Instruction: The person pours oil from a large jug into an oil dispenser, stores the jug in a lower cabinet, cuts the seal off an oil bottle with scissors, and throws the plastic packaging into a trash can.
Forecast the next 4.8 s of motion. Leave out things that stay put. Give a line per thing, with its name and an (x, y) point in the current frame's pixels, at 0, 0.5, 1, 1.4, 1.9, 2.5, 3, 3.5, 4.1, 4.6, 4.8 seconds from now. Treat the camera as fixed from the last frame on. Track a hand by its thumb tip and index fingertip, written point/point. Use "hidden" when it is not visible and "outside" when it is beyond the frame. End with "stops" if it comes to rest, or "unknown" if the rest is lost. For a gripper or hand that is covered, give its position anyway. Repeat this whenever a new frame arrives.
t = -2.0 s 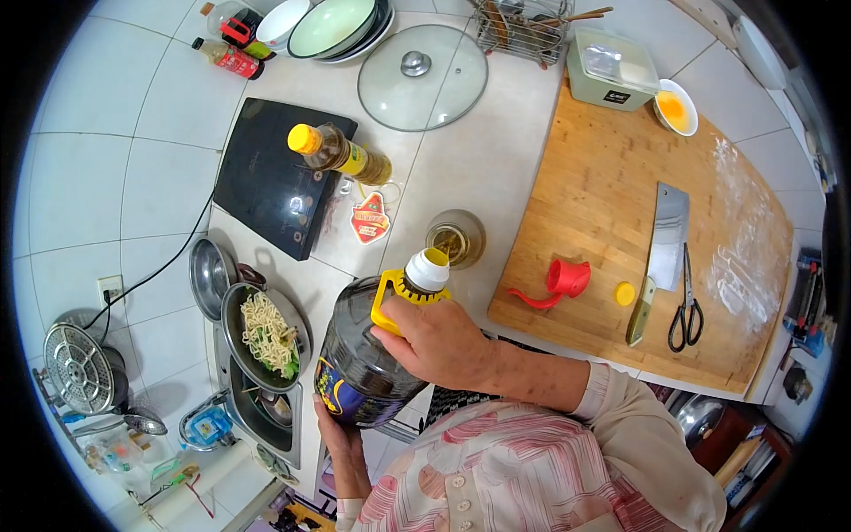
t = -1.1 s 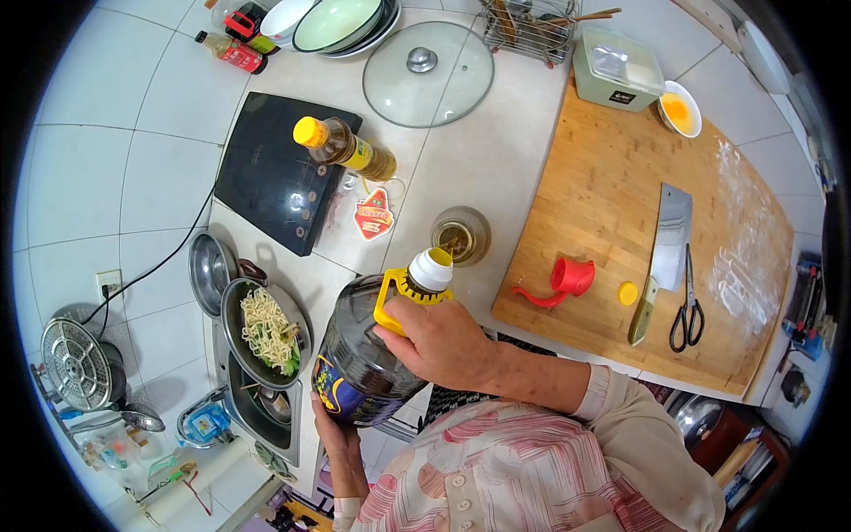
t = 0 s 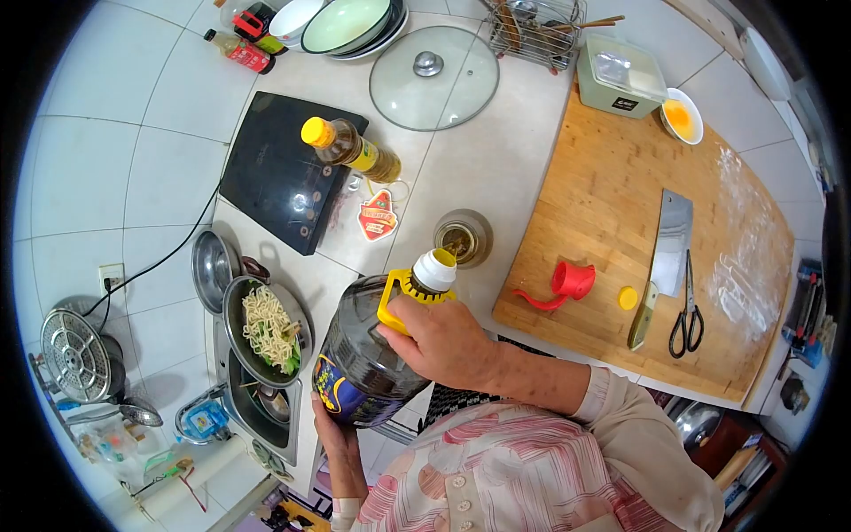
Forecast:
large dark oil jug with yellow handle: (371, 347) (369, 347) (369, 347) (369, 346) (370, 345) (377, 344) (385, 355) (471, 428) (633, 401) (666, 223) (670, 188)

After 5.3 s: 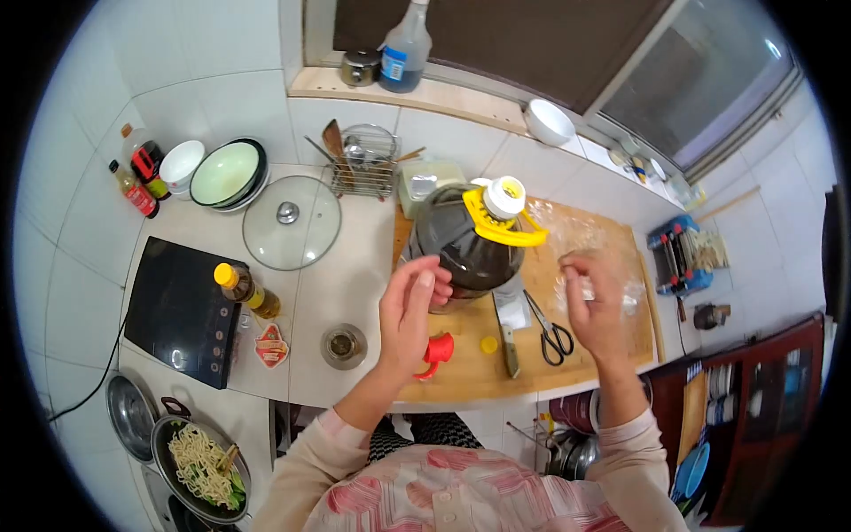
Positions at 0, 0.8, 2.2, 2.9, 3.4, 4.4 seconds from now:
large dark oil jug with yellow handle: (465, 243) (494, 266) (484, 254) (484, 253) (483, 253) (475, 259)
yellow jug cap: (489, 344) (515, 296) (517, 190) (513, 186) (515, 189) (520, 197)
left hand: (422, 273)/(435, 259) (490, 222)/(494, 228) (475, 234)/(481, 231) (474, 234)/(480, 231) (474, 234)/(480, 233) (470, 263)/(451, 246)
right hand: (562, 278)/(561, 268) (512, 304)/(517, 288) (511, 216)/(509, 175) (507, 209)/(520, 172) (507, 204)/(521, 177) (496, 269)/(501, 254)

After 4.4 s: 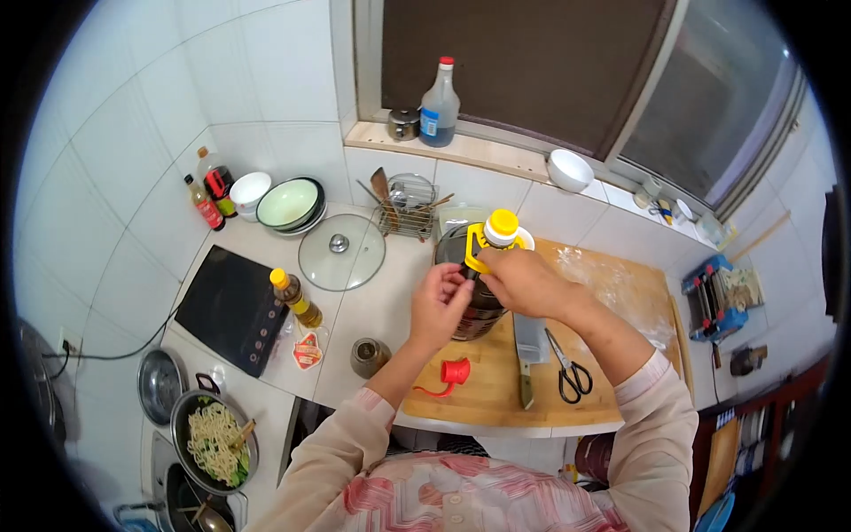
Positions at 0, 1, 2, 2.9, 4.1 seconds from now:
large dark oil jug with yellow handle: (473, 277) (493, 439) outside (322, 529) (311, 512)
left hand: (470, 280)/(457, 267) (531, 364)/(474, 356) outside (321, 523)/(311, 517) unknown
right hand: (486, 282)/(493, 272) (532, 443)/(539, 431) outside (308, 525)/(305, 520) (298, 503)/(303, 503)

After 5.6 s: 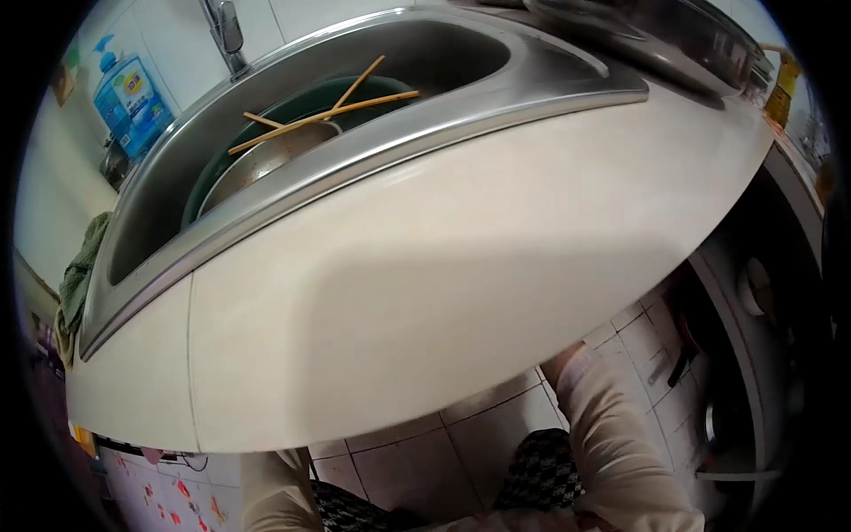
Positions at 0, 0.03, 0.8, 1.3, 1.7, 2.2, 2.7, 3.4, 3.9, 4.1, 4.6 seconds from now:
large dark oil jug with yellow handle: hidden hidden hidden (455, 306) (459, 306) (470, 309) (486, 317) (470, 327) stops
empty clear oil jug with yellow label: (340, 327) (340, 327) (340, 327) (340, 327) (340, 327) (340, 327) (340, 327) (340, 327) (340, 326) (355, 360) (368, 377)
tan cardboard mat: hidden hidden hidden (473, 354) (465, 353) (475, 358) (494, 362) (422, 405) (357, 411) (330, 412) (330, 412)
left hand: (323, 342)/(309, 329) (328, 339)/(313, 326) (406, 305)/(393, 291) (428, 291)/(424, 281) (439, 301)/(425, 276) (465, 317)/(435, 284) (482, 331)/(450, 296) (331, 360)/(316, 363) (353, 344)/(334, 341) (355, 373)/(341, 373) (366, 388)/(347, 384)
right hand: (517, 295)/(520, 291) (516, 294)/(519, 290) (483, 286)/(489, 280) (500, 328)/(492, 330) (481, 348)/(481, 355) (493, 342)/(490, 348) (512, 348)/(512, 354) (477, 383)/(483, 390) (357, 334)/(363, 329) (371, 358)/(379, 349) (373, 381)/(383, 370)

